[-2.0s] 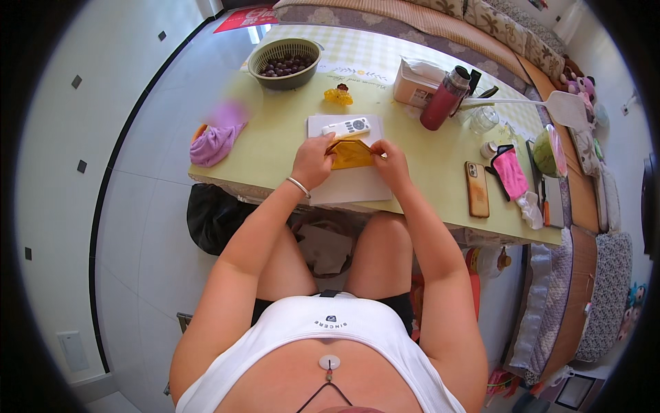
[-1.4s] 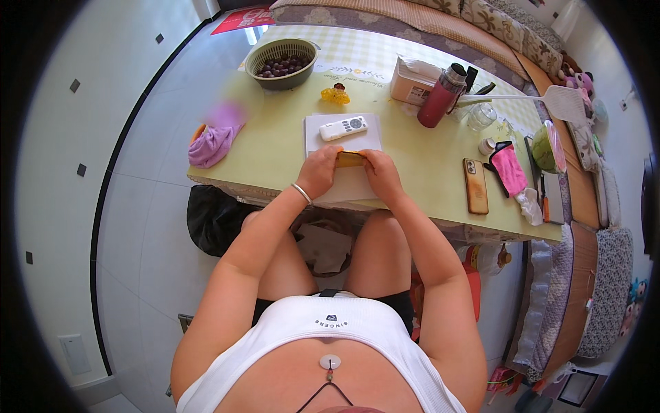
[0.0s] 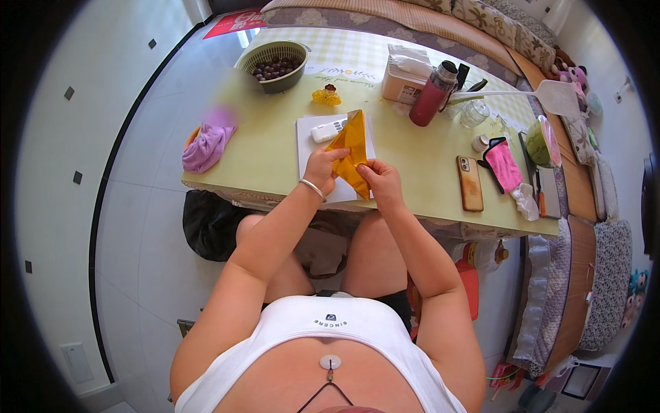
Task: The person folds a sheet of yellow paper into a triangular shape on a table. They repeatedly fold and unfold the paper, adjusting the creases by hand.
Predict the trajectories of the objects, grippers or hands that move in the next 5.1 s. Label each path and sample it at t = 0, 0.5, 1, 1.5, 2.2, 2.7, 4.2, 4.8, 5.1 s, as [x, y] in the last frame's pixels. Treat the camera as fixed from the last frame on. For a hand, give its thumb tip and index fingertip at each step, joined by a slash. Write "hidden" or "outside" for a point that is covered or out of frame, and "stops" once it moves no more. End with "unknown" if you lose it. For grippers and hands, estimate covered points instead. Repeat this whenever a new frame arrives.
folded gold foil paper triangle: [352, 153] [352, 156] [341, 176] [337, 185] [328, 200] [336, 195] [330, 190] stops
left hand: [349, 149]/[349, 140] [349, 165]/[347, 121] [330, 166]/[327, 147] [334, 186]/[329, 172] [331, 201]/[326, 186] [329, 203]/[334, 190] [321, 196]/[323, 192] [320, 194]/[332, 178] [318, 195]/[323, 176]
right hand: [359, 164]/[356, 165] [369, 173]/[368, 167] [375, 175]/[374, 167] [370, 181]/[368, 172] [353, 201]/[343, 174] [355, 196]/[360, 181] [346, 186]/[343, 157] [345, 182]/[340, 164] [337, 185]/[337, 166]

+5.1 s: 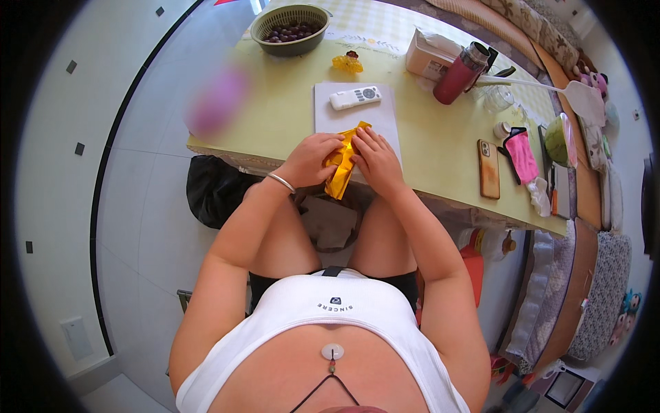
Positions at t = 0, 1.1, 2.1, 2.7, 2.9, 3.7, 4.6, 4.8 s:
folded gold foil paper triangle: [343, 162] [343, 144] [349, 138] [357, 142] [362, 142] [361, 138] [355, 140] [355, 139]
left hand: [334, 165]/[341, 145] [327, 156]/[335, 148] [315, 102]/[333, 107] [332, 109]/[349, 109] [345, 108]/[362, 100] [336, 113]/[349, 104] [338, 115]/[333, 107] [338, 113]/[334, 106]
right hand: [355, 156]/[356, 136] [358, 153]/[359, 136] [381, 149]/[377, 152] [378, 158]/[373, 157] [380, 158]/[373, 156] [386, 162]/[379, 157] stops

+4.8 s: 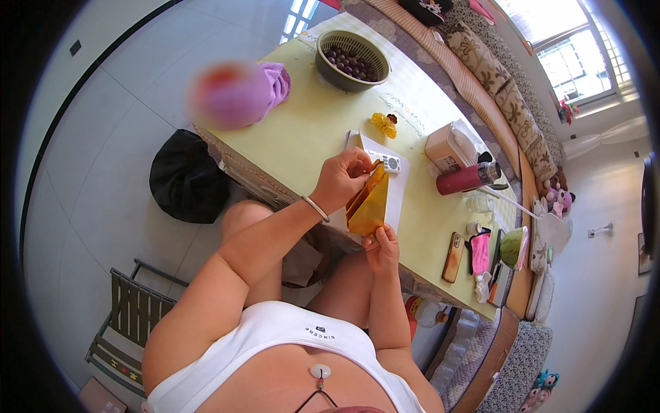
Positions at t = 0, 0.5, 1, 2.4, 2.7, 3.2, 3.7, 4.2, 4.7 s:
folded gold foil paper triangle: [368, 201] [367, 201] [362, 199] [396, 209] [399, 211] [397, 215] [394, 230] [449, 222] [448, 209]
left hand: [368, 174]/[370, 167] [368, 168]/[369, 166] [368, 172]/[365, 159] [365, 192]/[368, 189] [366, 197]/[367, 193] [366, 203]/[368, 200] [366, 216]/[375, 208] [366, 190]/[372, 174] [364, 189]/[368, 178]
right hand: [380, 229]/[380, 224] [380, 226]/[378, 223] [375, 224]/[373, 222] [404, 220]/[412, 202] [419, 218]/[418, 202] [414, 210]/[413, 204] [408, 231]/[406, 226] [448, 245]/[448, 243] [445, 229]/[445, 229]

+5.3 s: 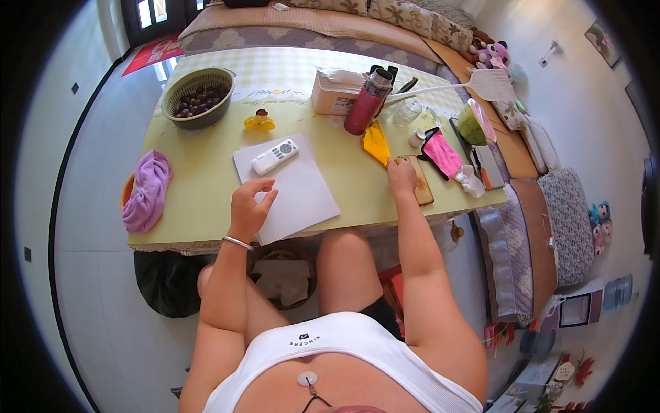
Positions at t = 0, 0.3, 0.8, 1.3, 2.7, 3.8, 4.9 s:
clear jar with yellow lid: hidden hidden hidden hidden hidden [420, 251] [430, 182]
left hand: [274, 192]/[271, 182] [276, 193]/[272, 183] [278, 202]/[276, 187] [277, 200]/[276, 188] [265, 198]/[269, 190] [273, 194]/[275, 186] [375, 179]/[382, 158]
right hand: [390, 160]/[394, 165] [406, 174]/[424, 162] [421, 180]/[437, 171] [411, 132]/[413, 124] [386, 199]/[393, 189] [421, 255]/[442, 230] [429, 181]/[453, 158]

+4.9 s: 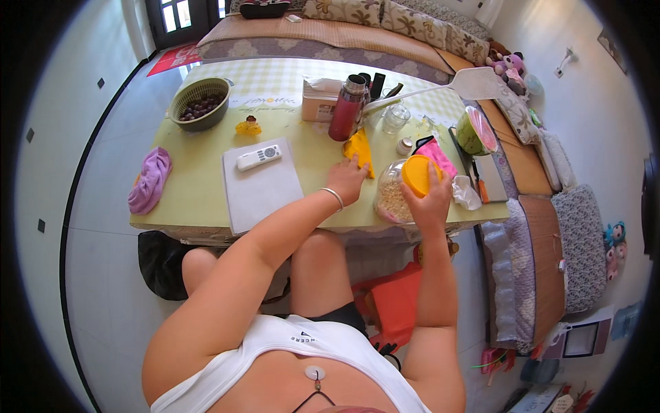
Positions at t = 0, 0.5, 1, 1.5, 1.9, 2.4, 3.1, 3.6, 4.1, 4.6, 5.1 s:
clear jar with yellow lid: [404, 188] [406, 189] [394, 159] [390, 148] [394, 151] [388, 149] stops
left hand: [357, 185]/[364, 165] [366, 193]/[370, 176] [346, 191]/[359, 175] [286, 192]/[288, 173] [249, 184]/[248, 175] [239, 173]/[237, 168] [246, 186]/[242, 181] [255, 183]/[254, 167] [252, 225]/[248, 204] [238, 214]/[238, 210] [231, 180]/[227, 175]
right hand: [402, 186]/[430, 163] [403, 186]/[431, 164] [390, 150]/[418, 134] [387, 137]/[416, 123] [396, 143]/[422, 128] [308, 170]/[306, 159] [270, 180]/[267, 163] [269, 188]/[268, 168] [287, 221]/[277, 197] [296, 198]/[293, 192] [289, 170]/[293, 170]

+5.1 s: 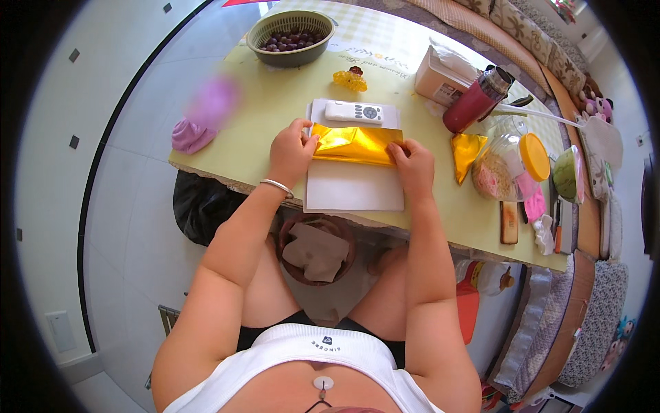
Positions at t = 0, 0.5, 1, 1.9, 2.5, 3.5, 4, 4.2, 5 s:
gold foil sheet with white back: [355, 145] [355, 147] [353, 148] [354, 146] [354, 151] [354, 157] [352, 157] [351, 161] [351, 164]
left hand: [314, 137]/[309, 129] [333, 157]/[334, 132] [352, 202]/[353, 157] [350, 202]/[350, 155] [335, 195]/[326, 152] [315, 143]/[315, 143] [315, 147]/[310, 151] [314, 155]/[303, 157] [313, 161]/[306, 154]
right hand: [390, 147]/[394, 148] [385, 147]/[396, 155] [389, 145]/[396, 152] [336, 196]/[350, 154] [374, 185]/[385, 151] [398, 146]/[395, 145] [399, 149]/[397, 155] [399, 151]/[397, 158] [391, 166]/[397, 172]

